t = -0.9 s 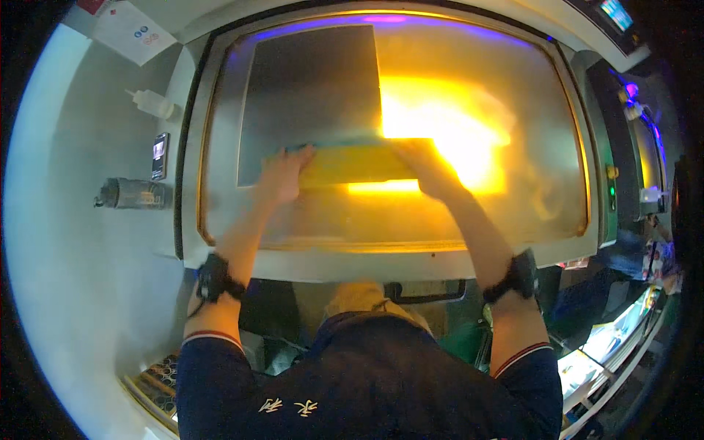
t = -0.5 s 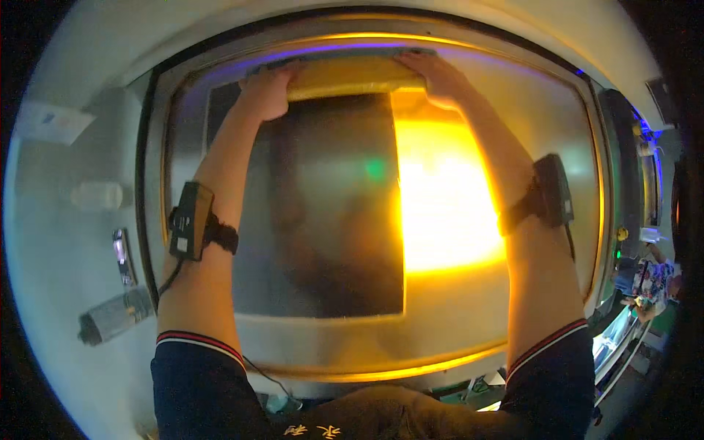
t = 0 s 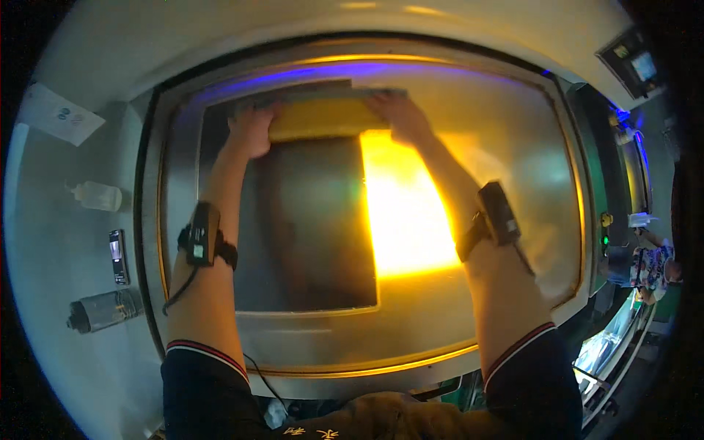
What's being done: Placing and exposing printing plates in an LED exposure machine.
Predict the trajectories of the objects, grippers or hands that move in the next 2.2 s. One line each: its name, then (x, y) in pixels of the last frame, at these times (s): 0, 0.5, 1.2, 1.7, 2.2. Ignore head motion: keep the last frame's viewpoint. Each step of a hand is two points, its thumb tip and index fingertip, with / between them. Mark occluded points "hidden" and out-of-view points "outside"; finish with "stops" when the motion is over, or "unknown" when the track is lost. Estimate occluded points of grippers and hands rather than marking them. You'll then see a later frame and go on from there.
long yellow squeegee: (323, 115) (367, 341) (412, 310) (393, 342) (279, 145)
left hand: (259, 135)/(279, 106) (306, 369)/(319, 337) (364, 369)/(372, 335) (331, 374)/(342, 341) (238, 208)/(231, 181)
right hand: (392, 125)/(366, 103) (417, 351)/(403, 334) (582, 249)/(599, 244) (507, 284)/(518, 263) (477, 321)/(483, 302)

